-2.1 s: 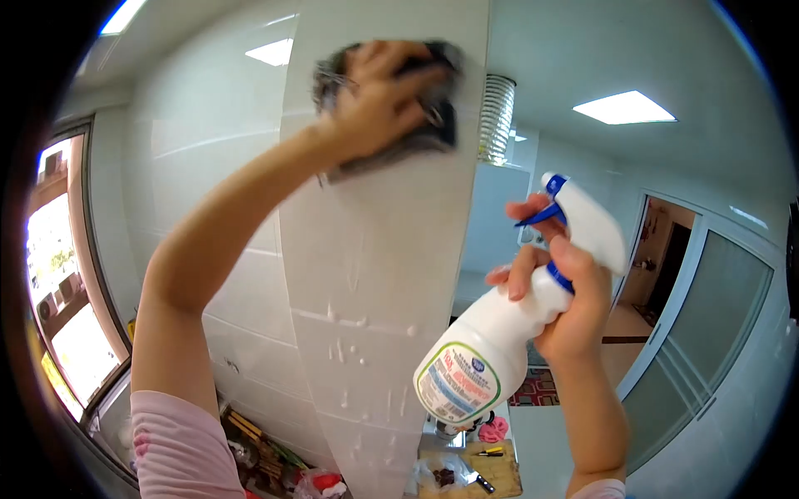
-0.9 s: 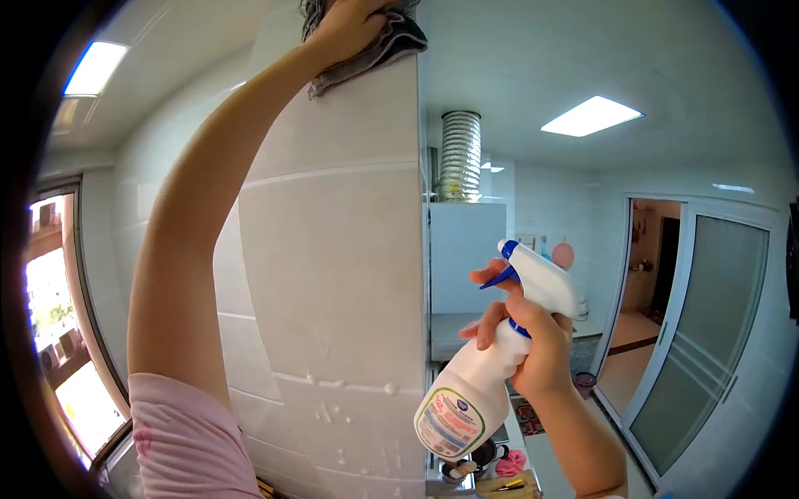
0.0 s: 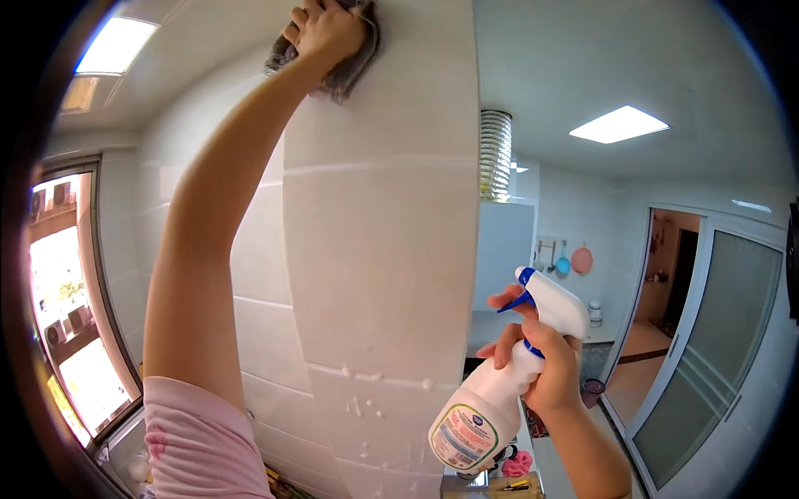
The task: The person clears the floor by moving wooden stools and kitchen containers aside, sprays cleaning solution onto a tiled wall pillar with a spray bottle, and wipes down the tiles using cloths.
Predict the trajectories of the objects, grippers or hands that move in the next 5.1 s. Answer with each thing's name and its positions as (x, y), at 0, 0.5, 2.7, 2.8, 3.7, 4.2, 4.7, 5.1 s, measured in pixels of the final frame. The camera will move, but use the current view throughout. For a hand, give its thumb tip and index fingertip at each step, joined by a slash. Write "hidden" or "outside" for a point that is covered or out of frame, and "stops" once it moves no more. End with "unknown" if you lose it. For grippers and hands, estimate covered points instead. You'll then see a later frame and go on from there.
white spray bottle with blue trigger: (499, 388) (514, 415) (500, 449) (484, 465) outside outside outside outside
grey-blue denim rag: (330, 52) (316, 74) (428, 171) (421, 266) (365, 391) (326, 381) (360, 441) (418, 461)
left hand: (346, 4)/(333, 6) (334, 36)/(316, 16) (458, 141)/(471, 120) (443, 256)/(469, 230) (383, 399)/(398, 385) (324, 374)/(329, 362) (362, 439)/(365, 429) (420, 469)/(435, 464)
right hand: (530, 328)/(515, 285) (549, 356)/(532, 317) (525, 428)/(515, 396) (519, 438)/(508, 403) (521, 486)/(514, 453) (504, 477)/(499, 449) (523, 487)/(518, 458) (506, 487)/(500, 459)

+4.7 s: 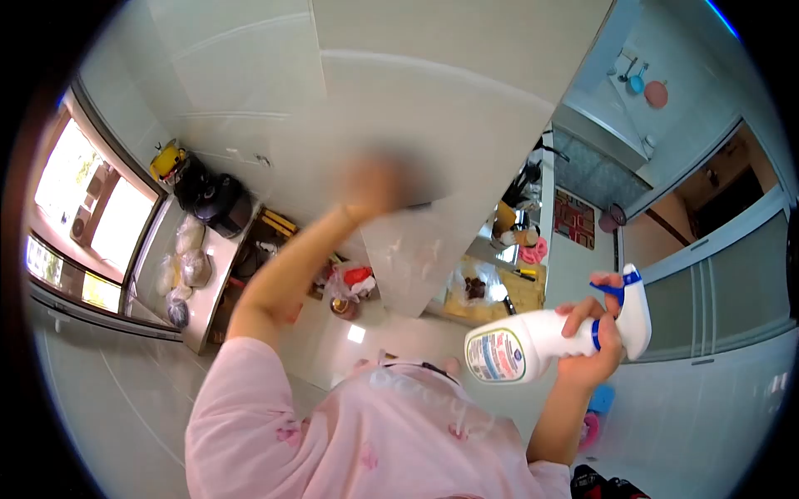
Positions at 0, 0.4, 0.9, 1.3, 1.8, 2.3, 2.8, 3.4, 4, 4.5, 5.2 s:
white spray bottle with blue trigger: (546, 338) (533, 333) (533, 336) (536, 345) (530, 337) (529, 345) (522, 351) (519, 359) (515, 362) (520, 363) (512, 349)
grey-blue denim rag: (393, 181) (460, 220) (480, 150) (399, 221) (429, 230) (379, 197) (396, 228) (406, 249) (369, 244) (368, 248) (413, 258)
left hand: (395, 177)/(403, 164) (461, 231)/(481, 230) (499, 175)/(526, 162) (403, 233)/(419, 233) (427, 241)/(446, 240) (385, 208)/(397, 199) (407, 245)/(419, 239) (415, 265)/(432, 260) (379, 259)/(392, 256) (380, 260)/(385, 259) (425, 270)/(437, 269)
right hand: (605, 320)/(606, 271) (588, 310)/(586, 262) (587, 316)/(591, 275) (590, 329)/(592, 289) (581, 317)/(584, 276) (575, 322)/(581, 281) (559, 325)/(565, 290) (553, 334)/(563, 300) (555, 339)/(561, 311) (562, 344)/(572, 310) (549, 329)/(564, 290)

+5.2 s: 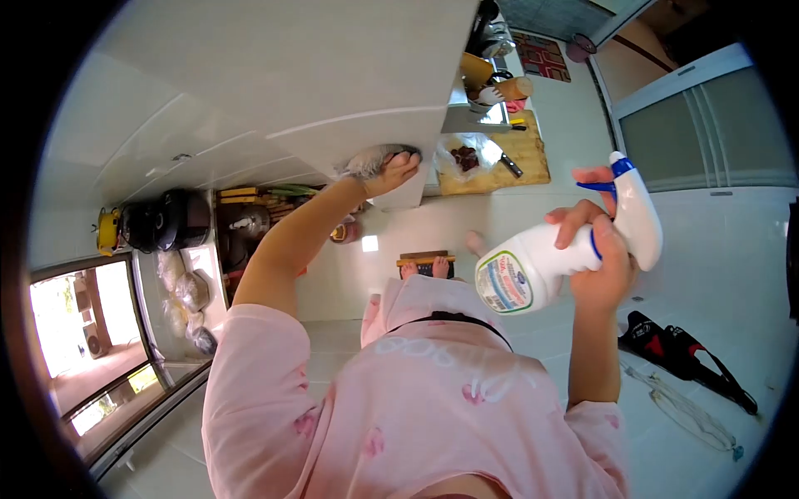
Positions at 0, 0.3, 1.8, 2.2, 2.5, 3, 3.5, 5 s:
white spray bottle with blue trigger: (549, 256) (577, 263) (541, 159) stops
grey-blue denim rag: (378, 161) (331, 126) (460, 222) (499, 198) (503, 175) (495, 173) stops
pink cloth: (516, 104) (516, 104) (516, 104) (516, 104) (516, 104) (517, 103) (523, 101) (573, 243)
left hand: (397, 169)/(411, 162) (357, 141)/(371, 133) (459, 191)/(469, 194) (505, 178)/(509, 181) (505, 169)/(504, 158) (515, 118)/(516, 111) (520, 91)/(520, 89) (552, 186)/(558, 171)
right hand: (602, 228)/(605, 160) (601, 238)/(607, 206) (544, 155)/(557, 158) (522, 198)/(509, 196) (509, 184)/(508, 180) (513, 209)/(518, 206) (493, 312)/(500, 309) (609, 277)/(594, 235)

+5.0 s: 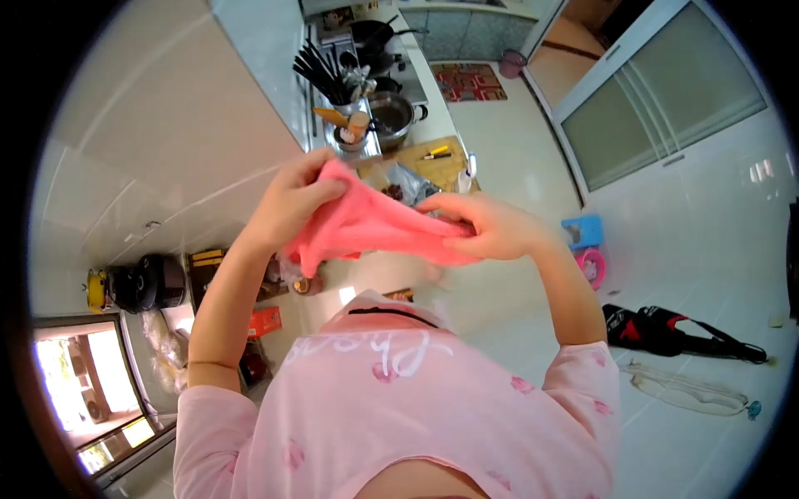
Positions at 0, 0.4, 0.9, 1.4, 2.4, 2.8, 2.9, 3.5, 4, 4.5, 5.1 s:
pink cloth: (368, 225) (393, 243) (360, 231) (315, 220) (120, 171) hidden (106, 75) hidden hidden hidden hidden
left hand: (340, 186)/(349, 173) (321, 212)/(379, 218) (307, 235)/(331, 227) (237, 226)/(252, 215) (50, 239)/(59, 231) unknown
right hand: (447, 252)/(425, 218) (444, 185)/(416, 172) (444, 219)/(426, 205) (463, 186)/(472, 152) outside unknown

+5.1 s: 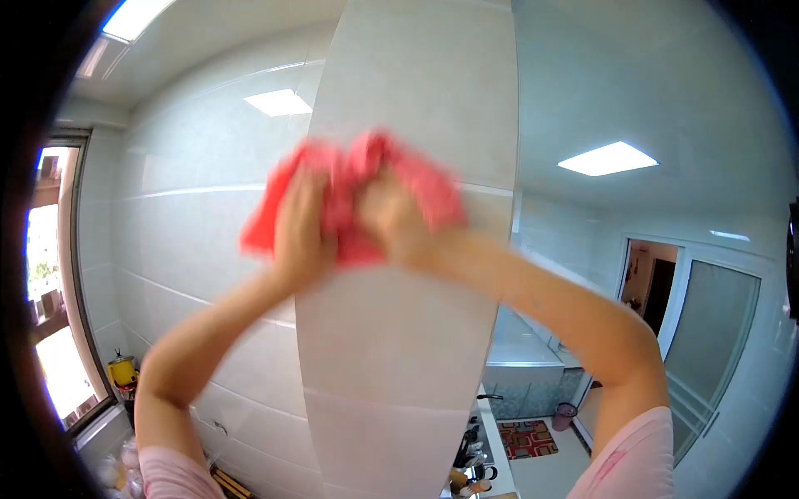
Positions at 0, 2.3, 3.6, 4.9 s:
pink cloth: (350, 197) (359, 49) (427, 100) (383, 317)
left hand: (326, 212)/(339, 171) (354, 14)/outside (414, 58)/(403, 32) (367, 261)/(344, 227)
right hand: (372, 219)/(366, 210) (358, 29)/(369, 13) (437, 73)/(466, 29) (382, 264)/(389, 208)

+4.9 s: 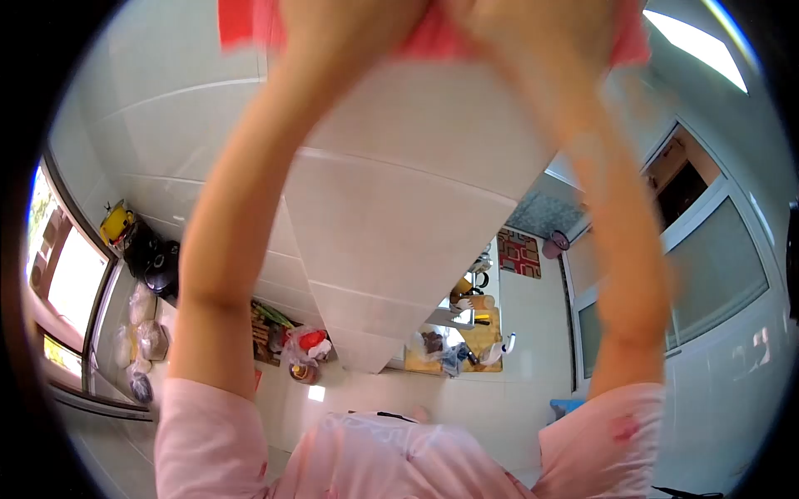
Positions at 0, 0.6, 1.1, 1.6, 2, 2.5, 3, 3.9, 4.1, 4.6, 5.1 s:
pink cloth: (434, 31) (475, 202) (364, 293) (555, 167) (371, 302) (336, 262) (404, 291) (408, 294) (391, 306) (348, 312) (412, 325)
left hand: outside (479, 231)/(496, 212) (360, 298)/(339, 275) (462, 125)/(449, 88) (376, 309)/(364, 283) (338, 267)/(321, 246) (416, 311)/(416, 292) (431, 314)/(419, 289) (415, 319)/(390, 299) (372, 317)/(340, 308) (431, 331)/(407, 328)

